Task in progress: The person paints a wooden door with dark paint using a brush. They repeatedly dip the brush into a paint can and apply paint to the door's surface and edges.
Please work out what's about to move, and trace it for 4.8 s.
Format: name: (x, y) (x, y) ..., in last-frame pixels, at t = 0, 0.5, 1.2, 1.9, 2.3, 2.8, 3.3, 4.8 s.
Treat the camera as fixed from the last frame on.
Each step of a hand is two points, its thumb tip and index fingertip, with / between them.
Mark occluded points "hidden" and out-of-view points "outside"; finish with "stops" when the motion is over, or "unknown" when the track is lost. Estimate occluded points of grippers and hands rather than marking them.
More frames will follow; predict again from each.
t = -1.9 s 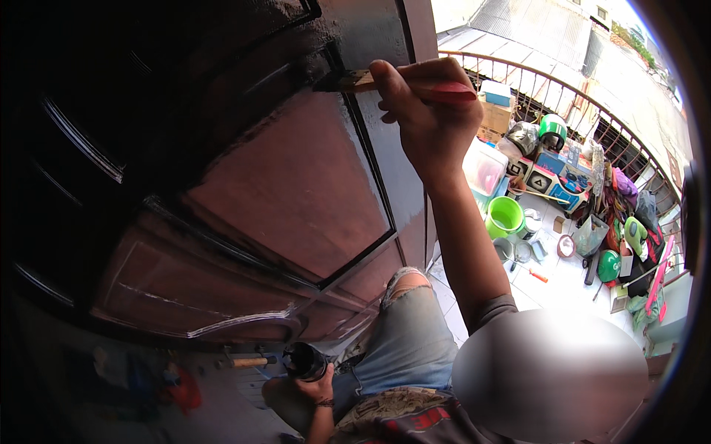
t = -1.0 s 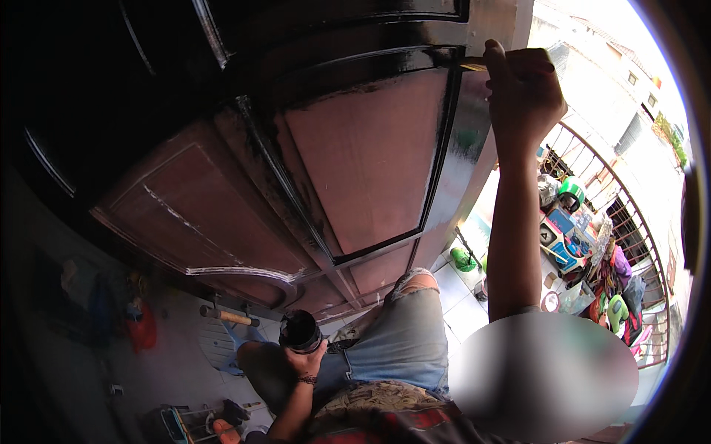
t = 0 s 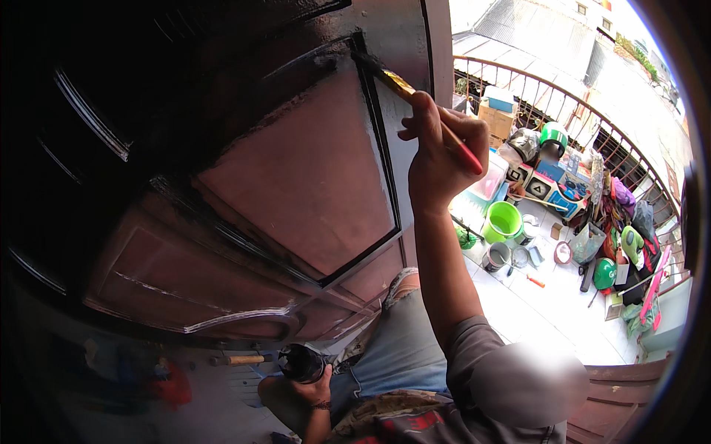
wooden paintbrush with red-tipped handle: (416, 100) (382, 115) (417, 179) (271, 132) (178, 230) (383, 86) (243, 154) (381, 75)
small can of black paint: (300, 363) (300, 361) (322, 341) (322, 363) (315, 367) (323, 364) (322, 367) (326, 361)
left hand: (329, 367)/(292, 361) (330, 364)/(297, 357) (357, 351)/(323, 333) (351, 378)/(316, 356) (345, 382)/(311, 364) (352, 378)/(321, 361) (353, 381)/(320, 363) (360, 373)/(322, 354)
right hand: (425, 96)/(436, 115) (369, 116)/(404, 127) (437, 189)/(446, 183) (261, 147)/(267, 133) (183, 244)/(178, 232) (368, 79)/(384, 89) (242, 165)/(246, 148) (386, 80)/(389, 78)

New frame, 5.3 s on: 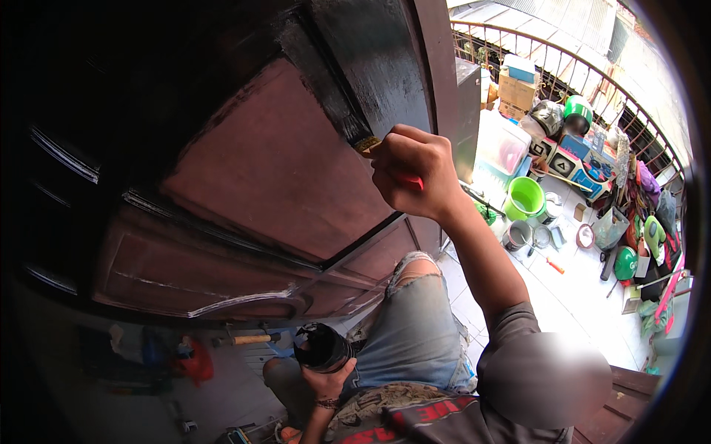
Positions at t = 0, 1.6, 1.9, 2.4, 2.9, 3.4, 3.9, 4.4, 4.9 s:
wooden paintbrush with red-tipped handle: (380, 157) (292, 112) (321, 278) (290, 359) (274, 360) (261, 357) (277, 321) (369, 133) (375, 69)
small can of black paint: (321, 347) (323, 344) (321, 328) (302, 344) (297, 350) (295, 349) (292, 343) (308, 345) (318, 341)
left hand: (355, 361)/(317, 341) (355, 355)/(320, 335) (347, 345)/(307, 318) (318, 350)/(269, 335) (306, 354)/(262, 343) (307, 354)/(261, 345) (305, 351)/(259, 342) (334, 354)/(295, 340) (341, 352)/(305, 339)
right hand: (385, 168)/(384, 163) (293, 138)/(288, 125) (334, 290)/(352, 246) (302, 364)/(281, 359) (281, 358)/(268, 359) (263, 359)/(251, 348) (269, 313)/(266, 293) (413, 169)/(421, 150) (395, 110)/(413, 104)

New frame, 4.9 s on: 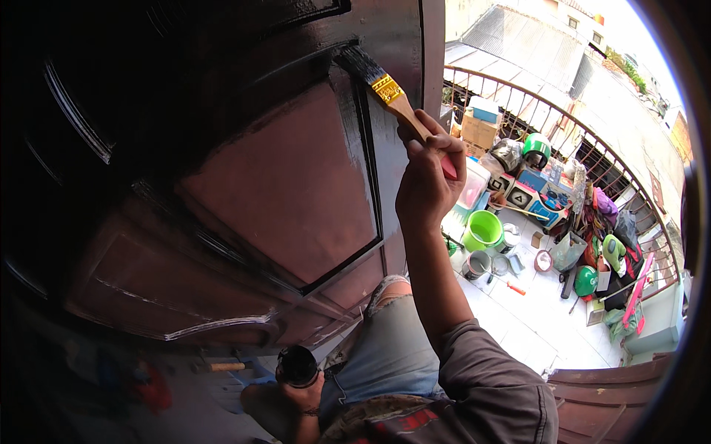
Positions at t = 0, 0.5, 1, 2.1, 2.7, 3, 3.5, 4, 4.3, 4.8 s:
wooden paintbrush with red-tipped handle: (402, 109) (386, 105) (384, 101) (390, 126) (405, 209) (392, 224) (405, 154) (394, 242) (390, 159) (388, 240)
right hand: (414, 144)/(428, 141) (402, 136)/(416, 131) (396, 130)/(408, 127) (409, 144)/(419, 137) (428, 216)/(424, 215) (406, 228)/(408, 228) (418, 153)/(422, 150) (399, 238)/(402, 243) (401, 149)/(402, 153) (398, 241)/(398, 244)

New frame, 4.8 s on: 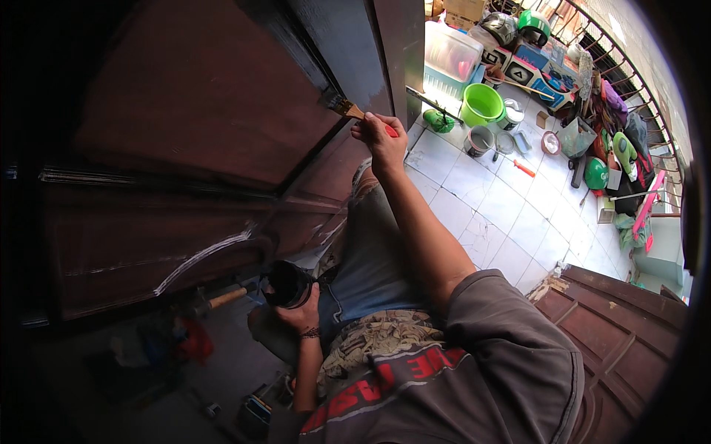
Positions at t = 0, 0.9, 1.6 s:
wooden paintbrush with red-tipped handle: (358, 114) (370, 129) (353, 109)
right hand: (370, 113)/(372, 117) (379, 120)/(381, 124) (351, 105)/(358, 108)

